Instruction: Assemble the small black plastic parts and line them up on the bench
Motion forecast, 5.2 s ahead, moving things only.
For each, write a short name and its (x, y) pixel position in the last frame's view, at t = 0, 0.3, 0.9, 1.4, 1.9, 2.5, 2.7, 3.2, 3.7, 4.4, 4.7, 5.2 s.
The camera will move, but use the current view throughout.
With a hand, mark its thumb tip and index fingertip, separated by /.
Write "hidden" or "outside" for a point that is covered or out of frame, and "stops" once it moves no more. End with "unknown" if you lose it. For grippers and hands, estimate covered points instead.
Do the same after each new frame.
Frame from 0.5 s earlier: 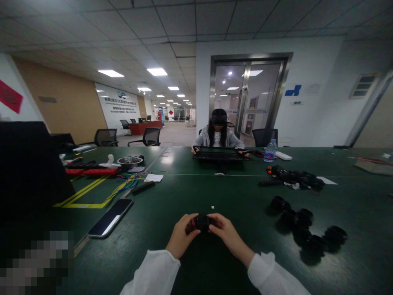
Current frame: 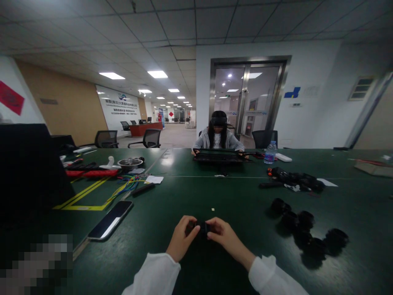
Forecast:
left hand: (198, 226)/(198, 222) (200, 229)/(200, 222) (198, 227)/(200, 220) (202, 233)/(200, 224) (203, 233)/(197, 234) (201, 234)/(200, 223) (201, 230)/(198, 231) (200, 234)/(200, 216) (199, 238)/(200, 217) (200, 233)/(199, 221) (200, 238)/(200, 219) (199, 231)/(198, 217)
right hand: (209, 235)/(206, 225) (209, 233)/(207, 224) (209, 230)/(207, 224) (210, 229)/(208, 223) (210, 233)/(208, 226) (210, 231)/(209, 224) (210, 235)/(208, 227) (210, 229)/(208, 223) (212, 226)/(208, 223) (209, 235)/(207, 227) (211, 226)/(208, 222) (211, 226)/(207, 223)

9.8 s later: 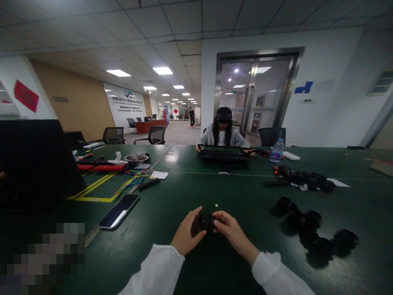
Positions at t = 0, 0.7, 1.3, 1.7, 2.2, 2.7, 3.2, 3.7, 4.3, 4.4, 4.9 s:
left hand: (204, 231)/(202, 209) (204, 225)/(203, 219) (202, 224)/(203, 217) (204, 232)/(205, 212) (206, 228)/(202, 227) (199, 218)/(200, 232) (201, 222)/(204, 215) (204, 226)/(203, 219) (201, 227)/(200, 228) (202, 229)/(200, 228) (203, 227)/(202, 215)

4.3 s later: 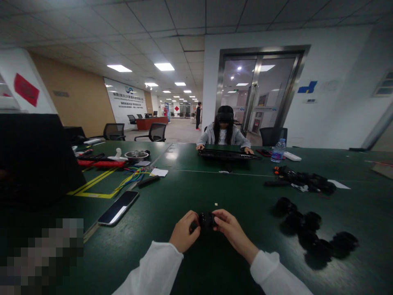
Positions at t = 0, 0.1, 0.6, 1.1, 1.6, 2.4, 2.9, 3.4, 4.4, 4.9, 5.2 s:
left hand: (200, 226)/(199, 227) (201, 227)/(200, 227) (203, 225)/(201, 214) (204, 226)/(203, 217) (204, 229)/(203, 216) (198, 217)/(198, 229) (204, 226)/(199, 226) (204, 228)/(203, 216) (204, 228)/(201, 213) (204, 231)/(204, 214) (204, 227)/(202, 218)

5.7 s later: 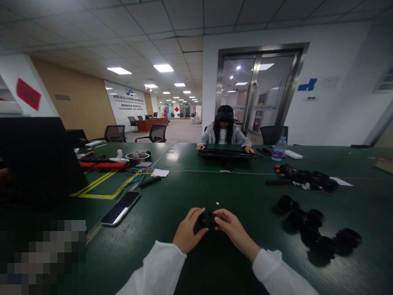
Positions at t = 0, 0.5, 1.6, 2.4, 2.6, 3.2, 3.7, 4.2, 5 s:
black plastic threaded body: (211, 220) (211, 220) (211, 219) (211, 219) (212, 219) (212, 219) (212, 219) (212, 220) (234, 204)
black plastic ring nut: (204, 220) (204, 219) (204, 218) (204, 218) (204, 219) (205, 219) (204, 218) (204, 220) (192, 216)
left hand: (206, 228)/(205, 210) (206, 229)/(204, 210) (206, 226)/(206, 210) (206, 228)/(205, 212) (206, 226)/(203, 217) (204, 221)/(202, 228) (206, 226)/(203, 213) (203, 219)/(202, 217) (186, 206)/(194, 212)
right hand: (217, 218)/(215, 216) (217, 218)/(215, 216) (216, 220)/(214, 216) (217, 219)/(215, 214) (217, 220)/(215, 215) (217, 224)/(215, 216) (218, 218)/(215, 216) (217, 225)/(216, 217) (238, 203)/(232, 203)

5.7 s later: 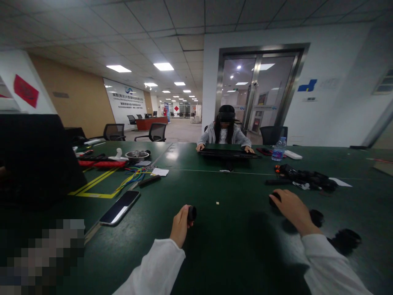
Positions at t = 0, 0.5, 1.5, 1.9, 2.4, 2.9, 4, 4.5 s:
black plastic threaded body: (274, 200) (281, 211) (281, 211) (281, 211) (281, 211) hidden (287, 204) (287, 204)
black plastic ring nut: (192, 214) (194, 215) (231, 214) (289, 215) (293, 227) stops
left hand: (186, 206)/(194, 210) (188, 207)/(196, 209) (202, 217)/(205, 212) (199, 214)/(202, 209) (197, 212)/(201, 209) (173, 197)/(174, 194) (170, 198)/(171, 196) (170, 198)/(171, 196)
right hand: (272, 196)/(273, 195) (272, 200)/(270, 196) (234, 212)/(228, 210) (298, 223)/(292, 220) (288, 209)/(281, 204) unknown

